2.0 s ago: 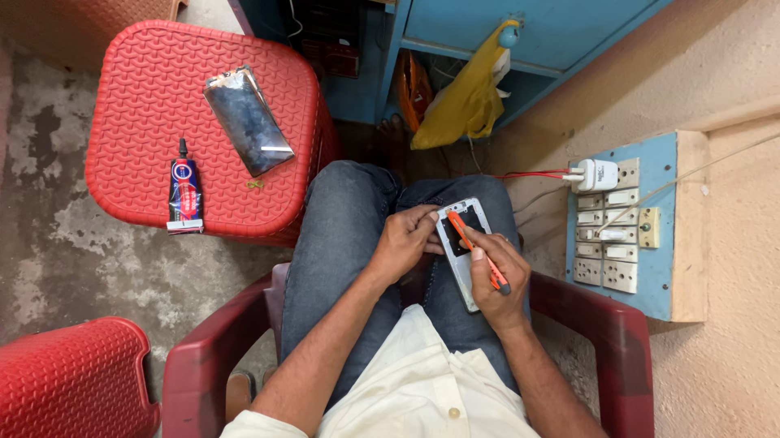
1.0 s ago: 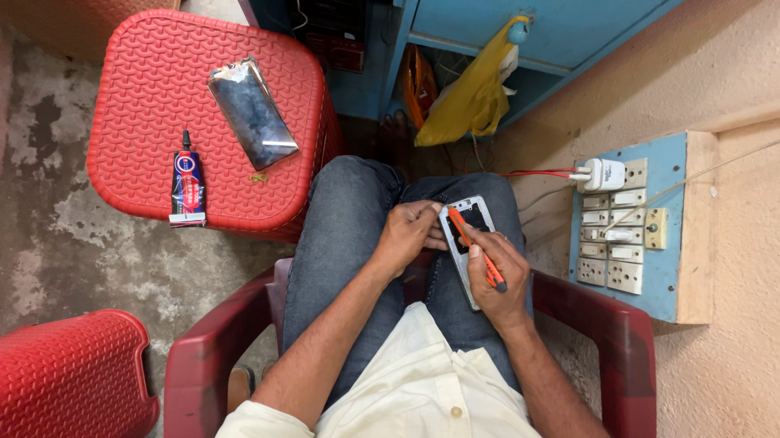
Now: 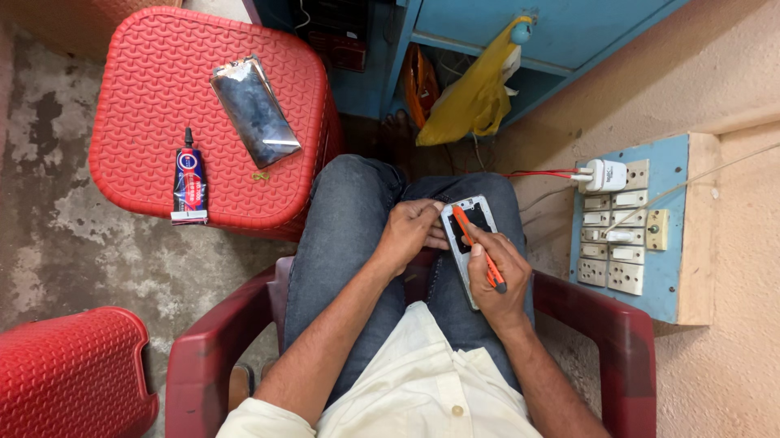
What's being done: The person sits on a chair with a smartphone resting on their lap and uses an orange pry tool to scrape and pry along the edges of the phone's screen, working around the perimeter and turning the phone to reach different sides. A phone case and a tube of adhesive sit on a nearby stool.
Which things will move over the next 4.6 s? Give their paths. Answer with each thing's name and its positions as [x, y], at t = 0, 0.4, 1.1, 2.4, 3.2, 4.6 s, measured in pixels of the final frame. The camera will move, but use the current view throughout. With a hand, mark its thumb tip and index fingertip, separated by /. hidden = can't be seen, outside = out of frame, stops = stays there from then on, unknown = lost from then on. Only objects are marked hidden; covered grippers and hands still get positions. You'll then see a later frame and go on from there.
left hand: [438, 203]/[452, 214] [438, 203]/[452, 214] [437, 204]/[451, 216] [437, 204]/[451, 213] [437, 202]/[451, 213] [446, 217]/[456, 215]

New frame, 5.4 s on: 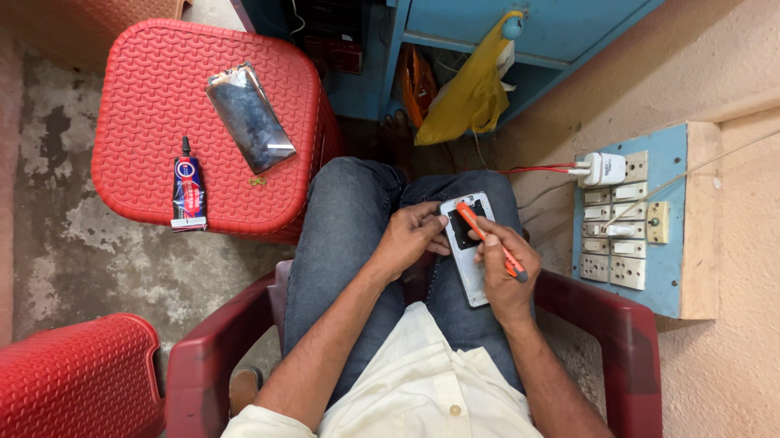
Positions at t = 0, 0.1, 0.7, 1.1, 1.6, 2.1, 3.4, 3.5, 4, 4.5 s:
white smartphone body: [472, 248] [473, 249] [473, 249] [471, 236] [465, 226] [459, 252] [456, 235] [457, 236] [470, 246] [473, 250]
orange pry tool: [491, 241] [508, 238] [515, 233] [557, 236] [573, 292] [535, 287] [535, 283] [535, 282] [525, 283] [525, 284]
left hand: [444, 217]/[455, 212] [444, 219]/[453, 212] [472, 197]/[464, 183] [442, 191]/[452, 194] [424, 180]/[438, 177] [445, 203]/[450, 197] [463, 229]/[463, 226] [466, 232]/[466, 225] [481, 244]/[478, 232] [487, 251]/[485, 241]
right hand: [491, 237]/[480, 219] [507, 231]/[501, 213] [516, 228]/[514, 213] [546, 236]/[554, 216] [581, 267]/[559, 270] [507, 278]/[499, 259] [504, 279]/[496, 261] [505, 278]/[498, 261] [503, 276]/[501, 259] [505, 280]/[496, 266]

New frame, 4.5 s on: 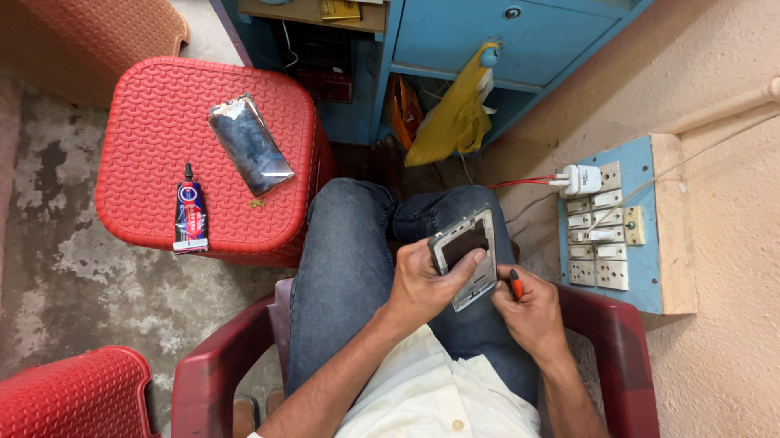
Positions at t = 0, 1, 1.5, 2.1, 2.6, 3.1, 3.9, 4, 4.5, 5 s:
white smartphone body: [466, 257] [445, 252] [439, 249] [446, 234] [448, 234] [446, 234] [443, 242] [446, 246] [451, 239] [463, 241]
orange pry tool: [517, 288] [515, 296] [518, 316] [500, 310] [496, 307] [496, 307] [514, 311] [522, 311] [515, 303] [543, 286]
dark grey phone case: hidden hidden hidden hidden hidden hidden hidden hidden [483, 260] [498, 229]
left hand: [479, 254]/[476, 244] [452, 241]/[455, 234] [435, 229]/[442, 221] [436, 223]/[440, 217] [438, 225]/[440, 216] [431, 221]/[435, 214] [428, 219]/[436, 215] [433, 223]/[445, 219] [478, 259]/[441, 206] [474, 284]/[443, 206]
right hand: [497, 286]/[488, 272] [489, 299]/[475, 287] [494, 302]/[479, 285] [481, 294]/[479, 285] [480, 293]/[478, 280] [480, 295]/[475, 279] [504, 296]/[495, 271] [498, 307]/[492, 278] [483, 293]/[493, 276] [523, 272]/[529, 253]

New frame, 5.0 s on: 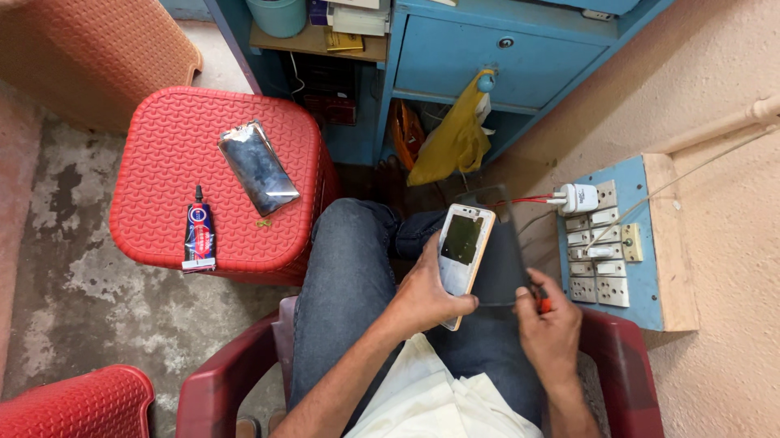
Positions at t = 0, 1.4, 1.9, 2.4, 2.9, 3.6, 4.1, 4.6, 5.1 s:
white smartphone body: [462, 259] [408, 251] [419, 232] [461, 262] [468, 277] stops
orange pry tool: [542, 303] [574, 257] [274, 179] [496, 225] [506, 251] [483, 258] [478, 261] stops
dark grey phone case: [497, 247] [508, 243] [260, 192] stops
left hand: [473, 301]/[443, 224] [401, 258]/[408, 226] [413, 238]/[409, 238] [451, 245]/[460, 239] [464, 257]/[458, 258] [460, 253]/[455, 247] stops
right hand: [522, 289]/[528, 270] [538, 249]/[541, 248] [270, 183]/[283, 183] [546, 193]/[497, 209] [506, 249]/[502, 232] [479, 256]/[479, 238] [471, 257]/[473, 240] stops

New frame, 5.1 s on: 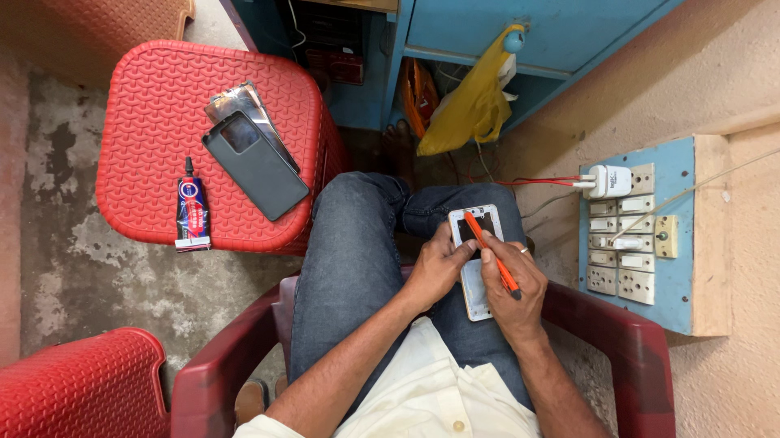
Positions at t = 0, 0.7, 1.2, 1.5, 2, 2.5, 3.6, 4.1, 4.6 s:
orange pry tool: [492, 255] [483, 258] [481, 261] [481, 261] [476, 262] [481, 261] stops
right hand: [484, 251]/[486, 234] [474, 256]/[473, 240] [472, 259]/[474, 243] [473, 258]/[474, 242] [466, 268]/[463, 243] [472, 266]/[471, 244] [474, 261]/[474, 242] stops

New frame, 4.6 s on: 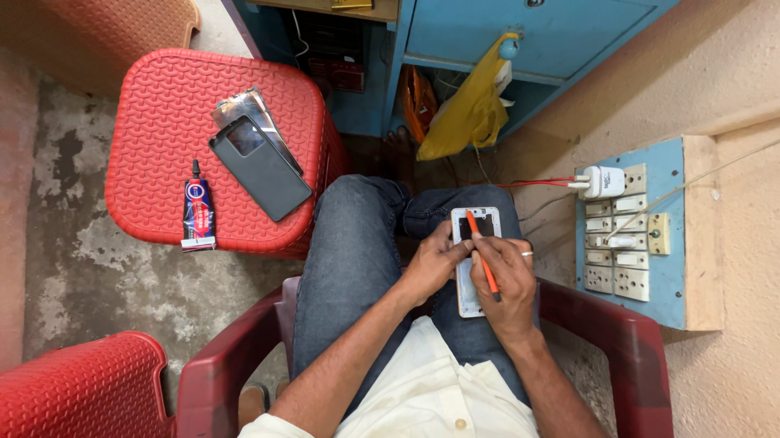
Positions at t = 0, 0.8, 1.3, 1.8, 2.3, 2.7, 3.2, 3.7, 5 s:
orange pry tool: [483, 255] [480, 256] [487, 251] [499, 250] [491, 248] [511, 246] [501, 247] [494, 249] [494, 250]
right hand: [472, 257]/[475, 234] [470, 257]/[472, 238] [477, 254]/[477, 231] [492, 248]/[488, 230] [483, 248]/[484, 229] [506, 244]/[506, 226] [491, 249]/[495, 229] [485, 258]/[485, 232] [486, 257]/[485, 233]

